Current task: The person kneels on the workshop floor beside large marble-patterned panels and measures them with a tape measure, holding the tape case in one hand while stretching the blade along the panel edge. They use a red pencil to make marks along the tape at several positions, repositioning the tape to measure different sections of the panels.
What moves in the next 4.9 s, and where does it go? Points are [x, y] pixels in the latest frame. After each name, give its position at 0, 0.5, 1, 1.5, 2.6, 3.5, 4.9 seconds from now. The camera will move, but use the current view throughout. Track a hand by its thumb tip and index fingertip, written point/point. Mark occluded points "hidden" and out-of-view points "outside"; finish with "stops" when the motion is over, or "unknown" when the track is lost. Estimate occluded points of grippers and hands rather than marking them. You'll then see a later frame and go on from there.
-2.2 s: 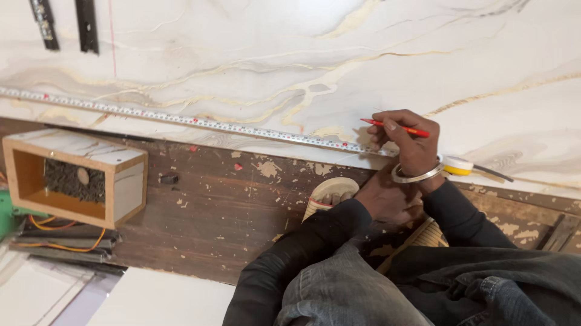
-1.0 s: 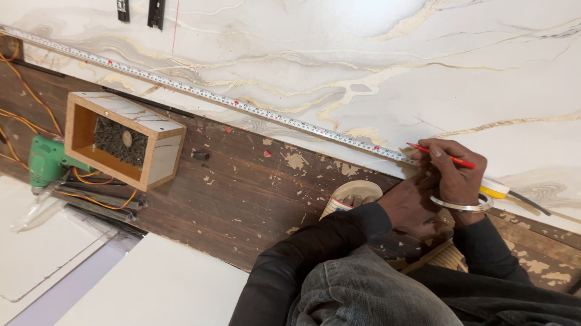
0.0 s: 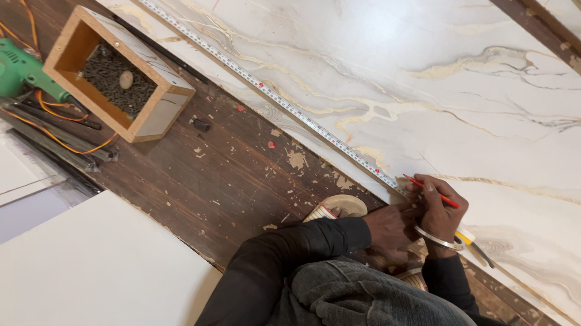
red pencil: [433, 192] [432, 193] [431, 193] [424, 193] [399, 183] [392, 179] [413, 182]
left hand: [419, 260]/[408, 230] [416, 257]/[408, 229] [416, 256]/[407, 233] [412, 255]/[408, 233] [409, 250]/[438, 219] [404, 256]/[431, 219] [404, 251]/[418, 229]
right hand: [428, 182]/[420, 175] [427, 182]/[419, 176] [425, 182]/[418, 176] [419, 185]/[412, 176] [393, 180]/[386, 169] [389, 171]/[375, 164] [417, 175]/[402, 169]

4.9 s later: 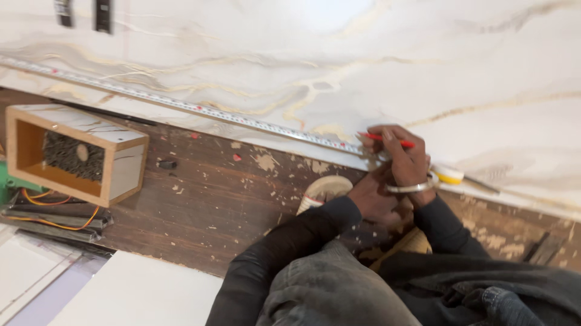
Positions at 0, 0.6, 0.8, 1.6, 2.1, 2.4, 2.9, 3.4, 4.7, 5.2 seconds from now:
red pencil: [387, 140] [480, 72] [391, 48] [252, 114] [268, 109] [273, 115] [284, 114] [299, 110] [312, 115] [324, 113]
left hand: [406, 209]/[413, 181] [418, 209]/[431, 163] [421, 212]/[430, 164] [428, 182]/[438, 160] [433, 189]/[439, 161] [435, 190]/[440, 161] [432, 189]/[438, 159] [426, 185]/[437, 157] [420, 210]/[435, 167] [419, 212]/[436, 166]
right hand: [387, 133]/[372, 131] [454, 69]/[445, 67] [372, 68]/[364, 61] [241, 109]/[235, 108] [261, 101]/[254, 101] [266, 110]/[259, 107] [278, 112]/[270, 109] [293, 114]/[286, 104] [309, 118]/[300, 113] [320, 112]/[311, 113]

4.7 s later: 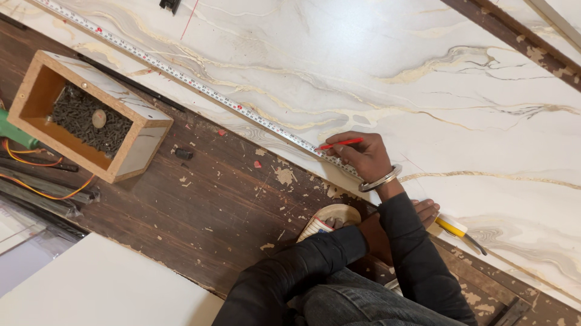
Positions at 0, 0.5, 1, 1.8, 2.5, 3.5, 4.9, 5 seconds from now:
red pencil: [340, 143] [351, 144] [357, 148] [364, 150] [376, 154] [388, 156] [385, 186] [385, 186]
left hand: [415, 254]/[437, 218] [413, 257]/[438, 217] [411, 259]/[432, 214] [414, 256]/[435, 216] [400, 260]/[403, 238] [414, 257]/[415, 231] [406, 258]/[425, 215] [409, 259]/[430, 212]
right hand: [337, 145]/[329, 138] [348, 142]/[339, 141] [356, 145]/[347, 146] [364, 148]/[354, 148] [376, 154]/[366, 155] [390, 155]/[382, 157] [372, 182]/[370, 177] [371, 183]/[369, 177]

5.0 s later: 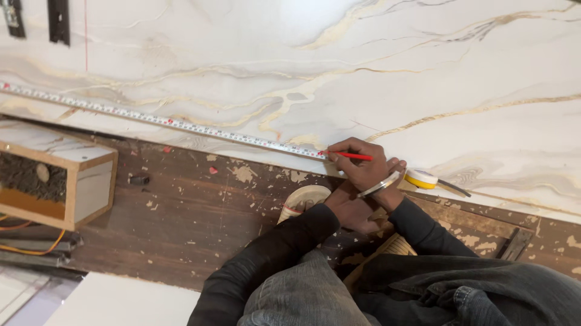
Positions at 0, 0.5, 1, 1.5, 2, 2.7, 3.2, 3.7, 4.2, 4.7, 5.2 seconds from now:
red pencil: [350, 155] [347, 156] [348, 156] [348, 156] [347, 155] [436, 185] [453, 187] [521, 198] [536, 207] [554, 214] [481, 181]
yellow and white tape measure: [421, 178] [421, 178] [421, 178] [421, 178] [421, 178] [417, 178] [434, 182] [498, 191] [511, 199] [527, 201] [535, 204]
left hand: [390, 222]/[400, 170] [384, 219]/[400, 170] [382, 217]/[401, 170] [384, 219]/[399, 169] [382, 218]/[400, 167] [380, 212]/[396, 171] [367, 213]/[385, 184] [418, 252]/[433, 235] [402, 212]/[423, 190] [491, 221]/[525, 190] [490, 233]/[505, 201]
right hand: [334, 156]/[332, 150] [329, 156]/[329, 150] [329, 156]/[328, 150] [332, 154]/[329, 148] [330, 154]/[328, 148] [409, 191]/[424, 169] [426, 189]/[439, 174] [492, 201]/[510, 186] [505, 213]/[519, 192] [517, 210]/[538, 192] [467, 171]/[452, 167]

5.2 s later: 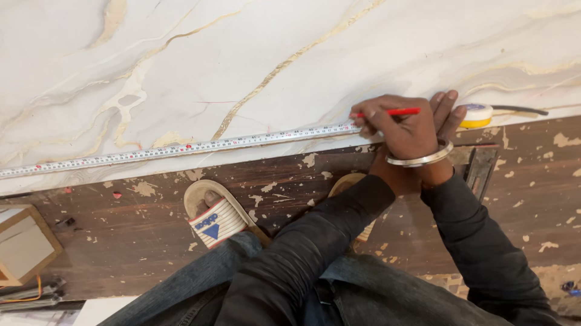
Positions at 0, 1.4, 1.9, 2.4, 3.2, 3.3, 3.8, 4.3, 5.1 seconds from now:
red pencil: [392, 112] [378, 117] [379, 116] [501, 117] [507, 120] [528, 122] outside outside [552, 107]
yellow and white tape measure: [476, 116] [476, 116] [476, 116] [467, 115] [481, 116] [498, 117] [580, 100] outside outside
left hand: [441, 164]/[448, 121] [443, 149]/[459, 110] [447, 152]/[464, 108] [428, 161]/[452, 104] [448, 136]/[471, 101] [452, 147]/[483, 105] [540, 137]/[565, 88] [542, 134]/[572, 84] [562, 143]/outside
right hand: [370, 107]/[357, 106] [356, 122]/[353, 114] [355, 121]/[353, 115] [486, 101]/[488, 90] [465, 121]/[480, 96] [484, 121]/[505, 95] [572, 108]/outside outside [527, 106]/[524, 97]

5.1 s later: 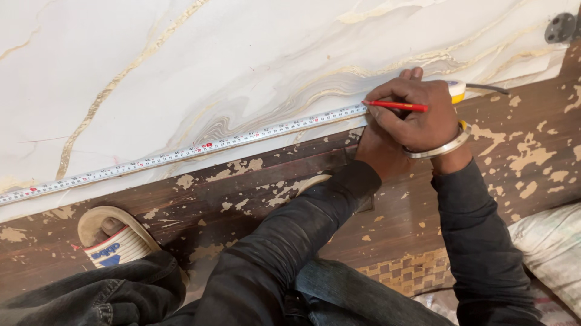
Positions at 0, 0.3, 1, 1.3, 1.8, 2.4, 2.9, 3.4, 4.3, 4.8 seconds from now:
red pencil: [397, 106] [394, 106] [395, 106] [396, 104] [395, 104] [435, 77] [436, 49] [479, 102] [456, 136] [449, 132]
yellow and white tape measure: [456, 91] [456, 91] [456, 91] [456, 91] [456, 91] hidden hidden [438, 115] [393, 134] [404, 136]
left hand: [424, 136]/[428, 87] [421, 139]/[429, 86] [422, 139]/[429, 88] [423, 142]/[428, 94] [426, 137]/[428, 88] [413, 153]/[417, 113] [410, 150]/[412, 123] [412, 149]/[420, 108] [407, 154]/[425, 144] [433, 160]/[451, 153]
right hand: [376, 107]/[374, 98] [376, 107]/[370, 98] [376, 106]/[370, 98] [376, 105]/[371, 97] [376, 105]/[371, 96] [402, 94]/[422, 54] [373, 103]/[445, 8] [432, 114]/[505, 71] [442, 142]/[472, 112] [446, 142]/[462, 113]

